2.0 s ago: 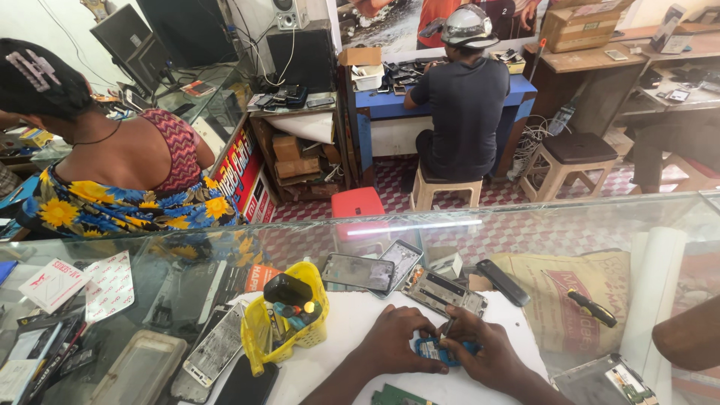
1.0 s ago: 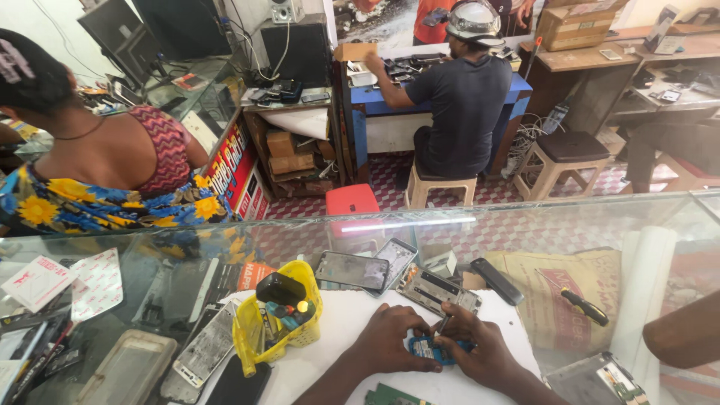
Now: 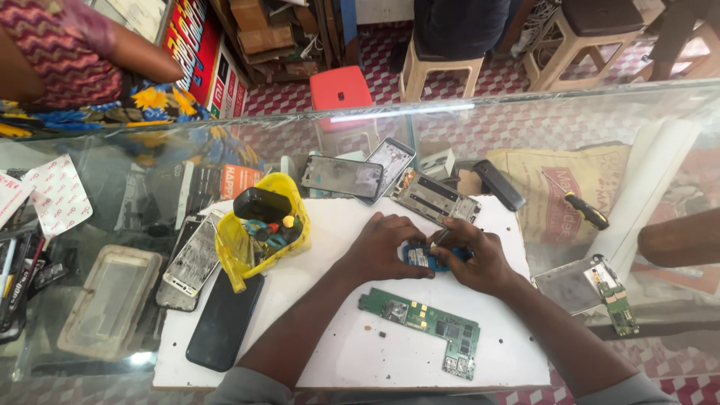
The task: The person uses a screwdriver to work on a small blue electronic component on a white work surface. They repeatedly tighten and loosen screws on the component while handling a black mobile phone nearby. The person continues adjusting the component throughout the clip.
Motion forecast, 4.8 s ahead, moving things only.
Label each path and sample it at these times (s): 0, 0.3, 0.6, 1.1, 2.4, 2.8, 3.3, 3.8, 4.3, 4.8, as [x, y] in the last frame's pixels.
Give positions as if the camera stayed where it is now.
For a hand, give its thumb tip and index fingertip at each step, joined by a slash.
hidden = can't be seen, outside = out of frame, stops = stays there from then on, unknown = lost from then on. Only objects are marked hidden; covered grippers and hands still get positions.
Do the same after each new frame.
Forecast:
thin precision screwdriver: [441, 237] [440, 237] [441, 237] [442, 237] [451, 237] stops
right hand: [433, 250]/[443, 212] [434, 250]/[445, 214] [434, 250]/[444, 216] [432, 249]/[448, 213] [445, 245]/[458, 218] stops

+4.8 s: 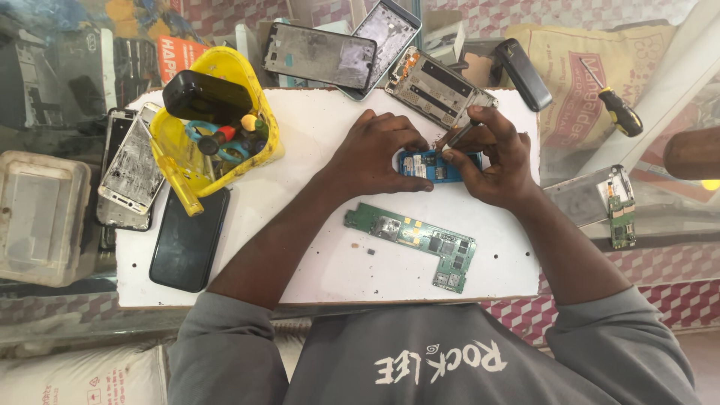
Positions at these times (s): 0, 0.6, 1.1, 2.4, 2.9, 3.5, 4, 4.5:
small blue phone body: [436, 166] [438, 167] [437, 166] [443, 173] [441, 174] [445, 169] [444, 173] [461, 158]
thin precision screwdriver: [459, 135] [461, 134] [457, 134] [463, 133] [454, 127] [451, 125] [469, 109] [427, 146]
black earbuds case: [207, 97] [207, 97] [207, 97] [207, 97] [207, 97] [198, 95] [283, 220] [423, 192]
left hand: [427, 194]/[420, 153] [428, 194]/[421, 153] [429, 196]/[421, 154] [421, 331]/[435, 270] [163, 69]/[113, 34] [194, 96]/[155, 73] [296, 231]/[265, 173] [441, 225]/[415, 163]
right hand: [450, 151]/[475, 109] [451, 149]/[475, 105] [450, 149]/[475, 104] [451, 149]/[481, 97] [445, 147]/[469, 95] [440, 146]/[456, 99] [457, 156]/[444, 157] [423, 220]/[415, 164]

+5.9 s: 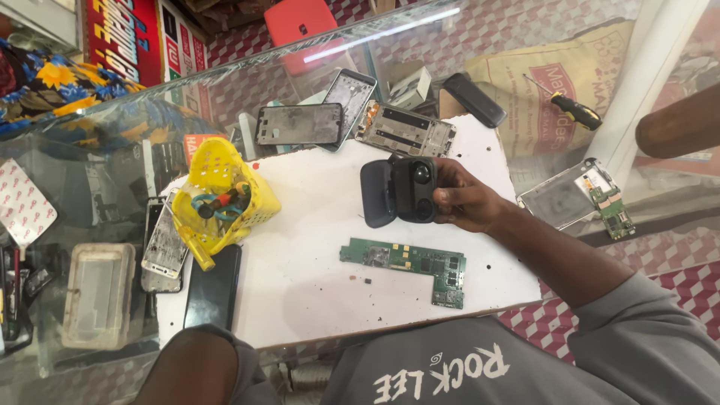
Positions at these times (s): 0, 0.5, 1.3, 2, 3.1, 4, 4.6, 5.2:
thin precision screwdriver: hidden hidden hidden [449, 151] [442, 184] [439, 168] [437, 184] [439, 184]
black earbuds case: [405, 189] [404, 187] [406, 190] [399, 221] [213, 173] stops
black smartphone: [213, 288] [213, 288] [213, 288] [213, 288] [213, 288] [237, 274] [241, 279] [243, 277]
black earbud: hidden [414, 224] [425, 211] hidden hidden hidden hidden hidden
left hand: outside [415, 239]/[415, 217] [370, 198]/[364, 157] [408, 242]/[399, 178] [179, 269]/[145, 235] [266, 258]/[196, 242] [245, 306]/[203, 280] [235, 295]/[197, 277]
right hand: [441, 195]/[412, 182] [438, 198]/[402, 177] [445, 197]/[407, 183] [432, 237]/[407, 185] [414, 199]/[411, 181] [405, 194]/[407, 182] stops

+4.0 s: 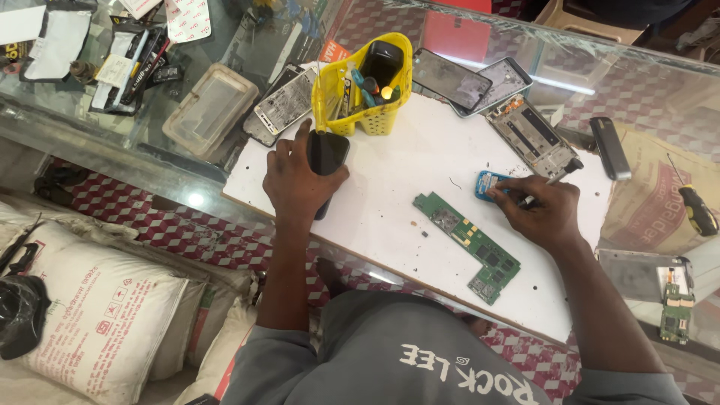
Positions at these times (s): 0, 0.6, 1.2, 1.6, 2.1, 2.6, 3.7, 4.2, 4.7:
small blue phone body: [502, 189] [503, 189] [504, 190] [503, 189] [508, 193] [511, 207] [504, 218] stops
thin precision screwdriver: [540, 189] [527, 202] [528, 204] [527, 202] [542, 200] [558, 197] [516, 196] [524, 194] [527, 194]
left hand: [345, 172]/[305, 122] [305, 198]/[288, 156] [305, 183]/[284, 151] [350, 188]/[313, 138] [478, 223]/[490, 179] [490, 237]/[500, 192] [479, 241]/[487, 202] stops
right hand: [493, 194]/[502, 185] [492, 193]/[502, 185] [492, 197]/[502, 187] [490, 198]/[501, 187] [530, 183]/[547, 166] [561, 204]/[552, 176] [509, 211]/[540, 186] [516, 208]/[548, 180] [515, 208]/[550, 179]

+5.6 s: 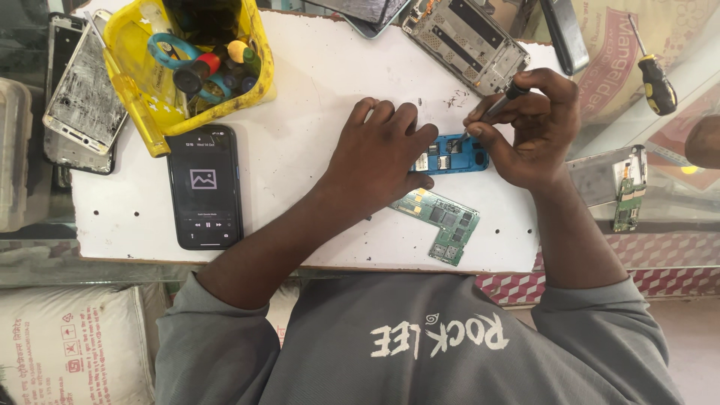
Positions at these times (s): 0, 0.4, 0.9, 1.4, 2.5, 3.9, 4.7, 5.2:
thin precision screwdriver: [493, 109] [496, 104] [485, 110] [474, 117] [490, 105] [471, 117] stops
right hand: [478, 120]/[524, 76] [481, 117]/[525, 67] [468, 126]/[510, 78] [464, 130]/[499, 79] [468, 118]/[522, 84] [453, 135]/[501, 93] [455, 134]/[501, 86] [463, 141]/[495, 79]

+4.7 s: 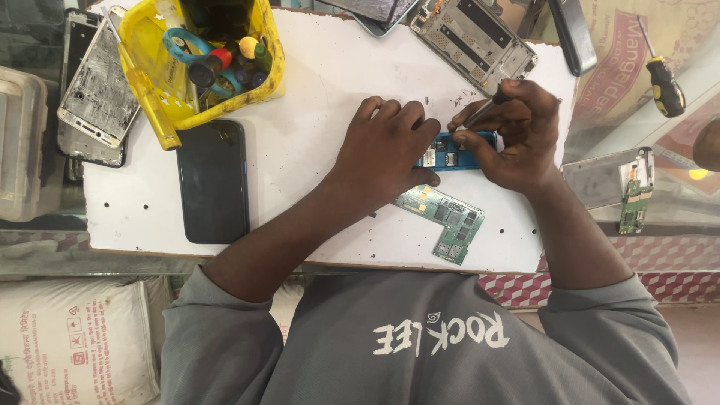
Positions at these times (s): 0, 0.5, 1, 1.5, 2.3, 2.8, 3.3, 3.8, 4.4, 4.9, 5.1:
thin precision screwdriver: [478, 114] [482, 116] [490, 105] [491, 103] [496, 104] [481, 116] [479, 113] [474, 116] [476, 112] stops
right hand: [461, 134]/[507, 86] [469, 140]/[501, 78] [471, 128]/[516, 67] [473, 123]/[521, 64] [478, 121]/[523, 66] [467, 138]/[507, 77] [461, 137]/[507, 76] [460, 141]/[496, 81] [463, 137]/[501, 75] [461, 133]/[507, 87] [464, 126]/[510, 83]

